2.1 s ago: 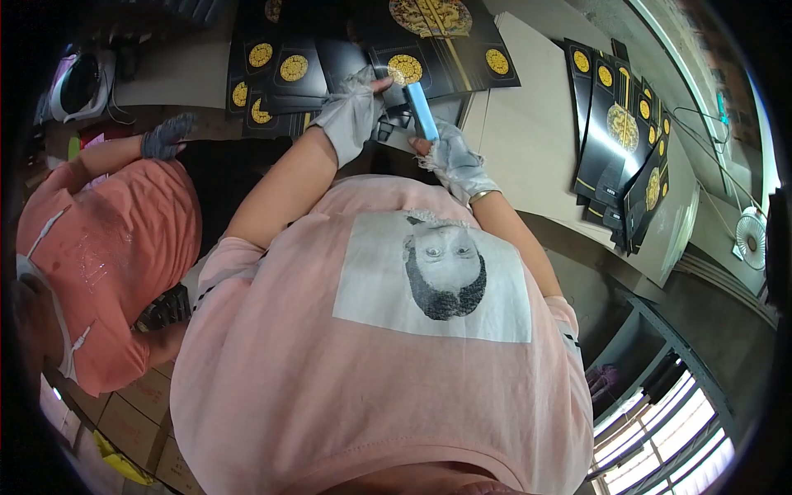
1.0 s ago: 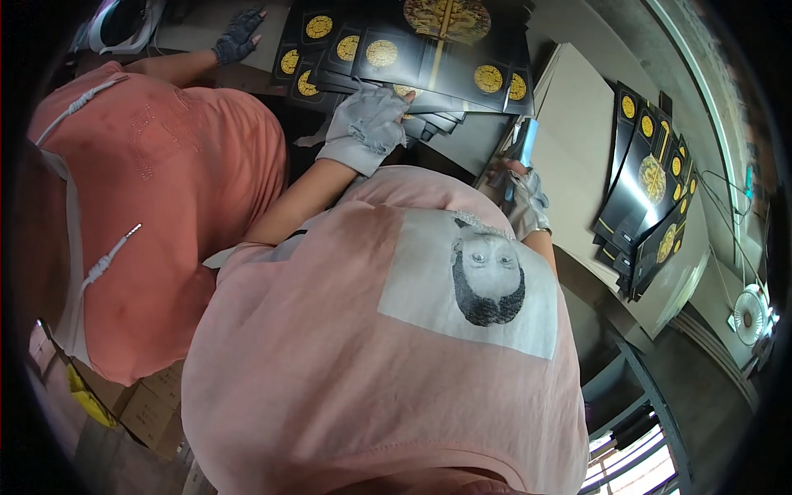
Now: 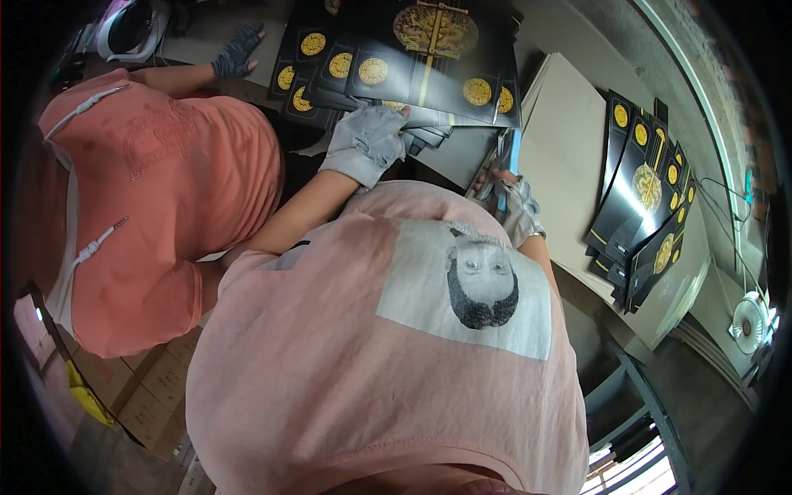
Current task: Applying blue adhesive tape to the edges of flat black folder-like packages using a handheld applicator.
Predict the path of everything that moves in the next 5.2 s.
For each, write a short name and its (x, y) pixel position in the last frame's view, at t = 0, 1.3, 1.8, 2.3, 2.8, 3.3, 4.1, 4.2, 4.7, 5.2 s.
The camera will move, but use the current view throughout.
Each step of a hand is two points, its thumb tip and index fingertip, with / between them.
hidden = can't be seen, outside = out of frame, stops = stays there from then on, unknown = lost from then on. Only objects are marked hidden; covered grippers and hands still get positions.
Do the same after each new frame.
blue plier stapler: (509, 158) (511, 160) (510, 165) (539, 170) (537, 156) (498, 137) (455, 146) (451, 143) (437, 141) (480, 140)
black and gold flat package: (436, 43) (432, 32) (436, 37) (412, 43) (446, 43) (430, 35) (412, 39) (411, 40) (413, 43) (380, 38)
left hand: (398, 131)/(403, 115) (417, 155)/(423, 148) (377, 69)/(341, 38) outside (451, 104)/(453, 91) (451, 121)/(453, 129) (404, 123)/(397, 122) (405, 126)/(398, 125) (401, 127)/(392, 129) (334, 115)/(319, 95)
right hand: (494, 169)/(489, 169) (494, 180)/(484, 179) (503, 170)/(490, 167) (528, 173)/(520, 167) (514, 161)/(520, 155) (479, 155)/(479, 145) (447, 177)/(446, 158) (443, 175)/(443, 157) (434, 173)/(432, 156) (464, 165)/(465, 156)

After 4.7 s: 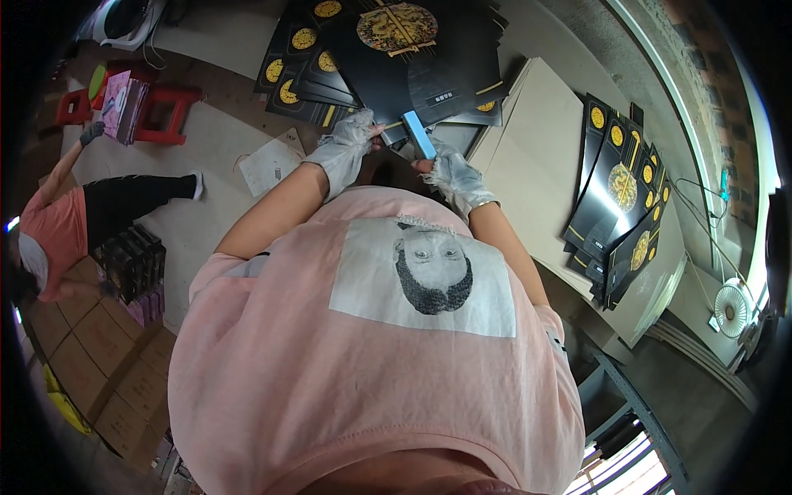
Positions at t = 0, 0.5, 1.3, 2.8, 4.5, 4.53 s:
blue plier stapler: (420, 137) (461, 138) (441, 144) (544, 207) (476, 146) (477, 147)
black and gold flat package: (402, 41) (370, 34) (369, 32) (506, 78) (592, 170) (592, 170)
black and gold flat package: hidden (469, 58) (469, 58) hidden (439, 59) (442, 60)
left hand: (384, 124)/(375, 126) (317, 110)/(303, 90) (366, 119)/(391, 99) (416, 78)/(426, 92) (435, 129)/(452, 109) (435, 129)/(453, 104)
right hand: (416, 169)/(414, 152) (446, 163)/(446, 154) (429, 176)/(433, 161) (521, 204)/(513, 204) (460, 167)/(466, 161) (461, 168)/(466, 161)

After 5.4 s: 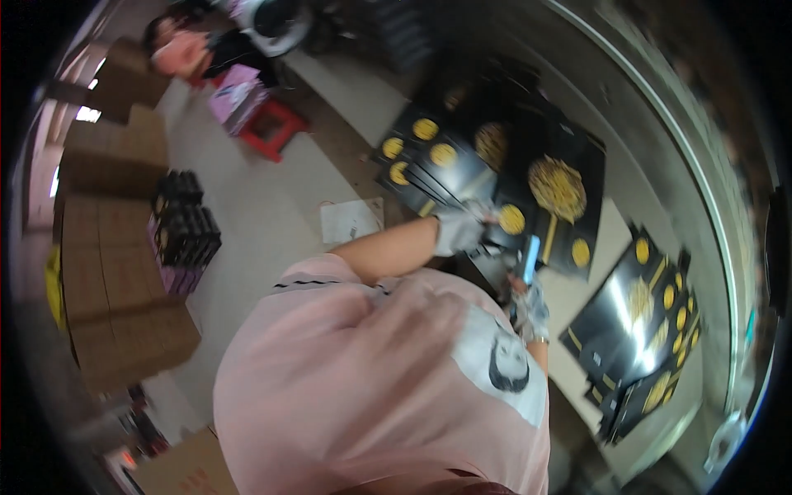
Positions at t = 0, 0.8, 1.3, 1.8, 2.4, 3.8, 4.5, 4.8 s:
blue plier stapler: (530, 261) (528, 260) (516, 260) (533, 318) (553, 333) (543, 256) (522, 252) (515, 251)
black and gold flat package: (557, 192) (553, 189) (561, 202) (551, 221) (557, 219) (548, 166) (568, 189) (567, 190)
left hand: (503, 216)/(501, 215) (502, 221)/(505, 221) (500, 224)/(506, 223) (482, 123)/(473, 107) (504, 149)/(500, 135) (505, 216)/(505, 219) (495, 221)/(492, 212) (498, 226)/(495, 219)
right hand: (511, 277)/(514, 275) (506, 277)/(510, 276) (499, 279)/(504, 276) (519, 335)/(518, 324) (543, 341)/(536, 328) (523, 268)/(529, 262) (505, 266)/(507, 261) (494, 267)/(499, 269)

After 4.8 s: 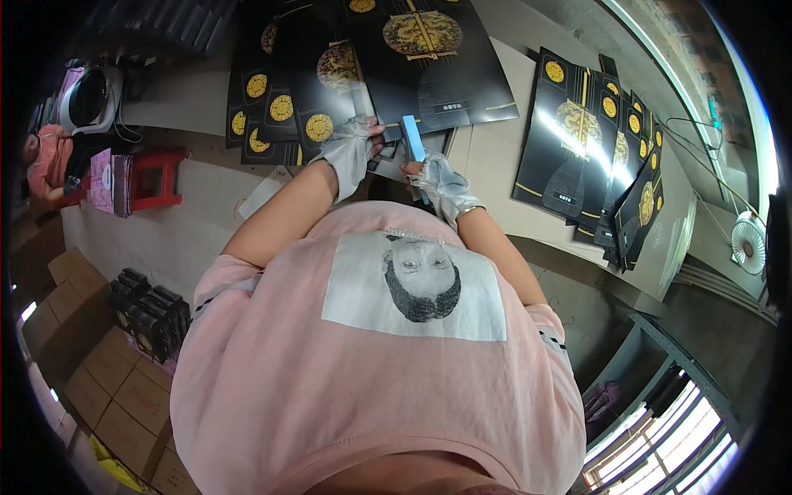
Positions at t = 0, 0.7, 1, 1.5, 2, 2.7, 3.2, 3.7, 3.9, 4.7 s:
blue plier stapler: (413, 141) (507, 203) (526, 218) (462, 167) (444, 151) (460, 145) (416, 154) (414, 159) (444, 183) (494, 207)
black and gold flat package: (427, 49) (500, 59) (593, 164) stops
black and gold flat package: (334, 72) (334, 72) (334, 72) (359, 78) (369, 78) (401, 68) (414, 64) (415, 64) (407, 78) (438, 107)
left hand: (383, 127)/(377, 120) (445, 106)/(432, 120) (471, 169)/(481, 124) (397, 138)/(406, 110) (399, 148)/(414, 127) (348, 116)/(336, 106) (370, 124)/(376, 128) (377, 120)/(380, 125) (322, 74)/(308, 75) (359, 46)/(347, 48)
right hand: (401, 169)/(407, 167) (478, 215)/(479, 207) (524, 210)/(519, 212) (450, 189)/(455, 184) (432, 179)/(435, 166) (448, 170)/(447, 157) (409, 185)/(412, 180) (419, 183)/(413, 176) (455, 196)/(442, 184) (499, 225)/(493, 211)

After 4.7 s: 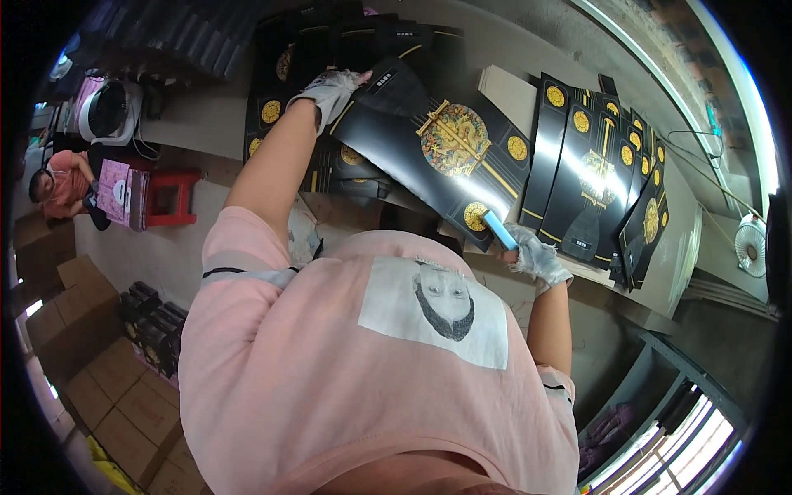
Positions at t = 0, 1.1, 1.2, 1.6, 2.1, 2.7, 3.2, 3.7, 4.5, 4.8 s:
blue plier stapler: (500, 231) (470, 163) (467, 165) (472, 172) (488, 173) (437, 176) (480, 198) (530, 232) (478, 183) (490, 186)
black and gold flat package: (445, 136) (430, 81) (427, 83) (431, 86) (443, 87) (463, 97) (502, 103) (569, 146) stops
black and gold flat package: (325, 104) (325, 104) (325, 104) (325, 104) (325, 104) (325, 104) (325, 104) (420, 102) (424, 108) (438, 107)
left hand: (370, 78)/(359, 80) (418, 149)/(420, 152) (416, 149)/(418, 152) (351, 135)/(357, 140) (353, 132)/(352, 127) (407, 158)/(402, 144) (476, 135)/(477, 123) (421, 171)/(441, 140) (403, 182)/(435, 160) (392, 156)/(390, 120)
right hand: (505, 249)/(499, 236) (448, 186)/(453, 176) (449, 189)/(454, 179) (456, 191)/(457, 185) (472, 193)/(475, 185) (423, 202)/(427, 196) (475, 217)/(477, 210) (519, 233)/(516, 233) (463, 208)/(469, 202) (477, 209)/(481, 203)

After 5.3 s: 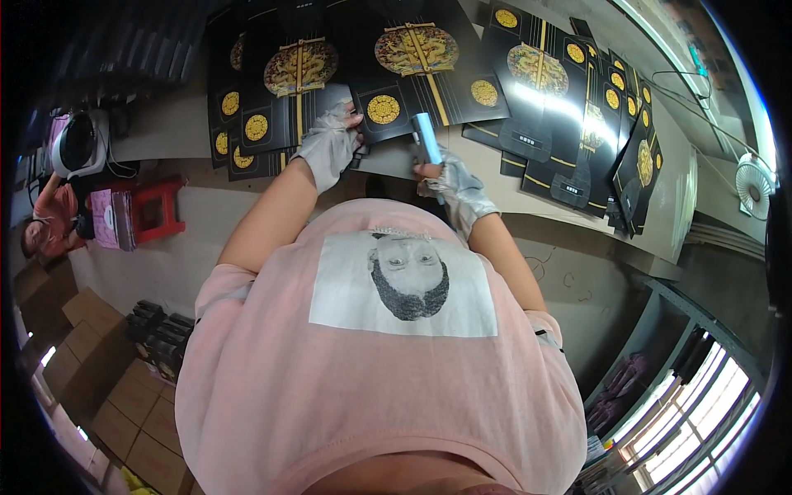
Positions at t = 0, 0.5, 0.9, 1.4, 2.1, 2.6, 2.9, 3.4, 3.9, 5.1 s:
blue plier stapler: (427, 140) (408, 142) (471, 192) (513, 202) (487, 169) (505, 171) (519, 178) (513, 200) (457, 159) (422, 151)
black and gold flat package: (416, 54) (419, 54) (412, 82) (438, 100) (486, 60) (498, 70) (502, 71) (519, 86) (505, 79) (505, 79)
left hand: (359, 116)/(357, 103) (367, 117)/(363, 103) (286, 36)/(272, 35) (354, 49)/(348, 46) (438, 118)/(432, 117) (411, 93)/(406, 100) (417, 99)/(403, 86) (447, 131)/(444, 105) (439, 168)/(462, 165) (403, 175)/(414, 183)
right hand: (419, 168)/(419, 154) (408, 167)/(408, 162) (483, 211)/(472, 200) (510, 232)/(501, 221) (464, 187)/(470, 182) (485, 187)/(491, 185) (503, 184)/(500, 182) (515, 198)/(495, 195) (468, 167)/(472, 124) (461, 135)/(455, 124)

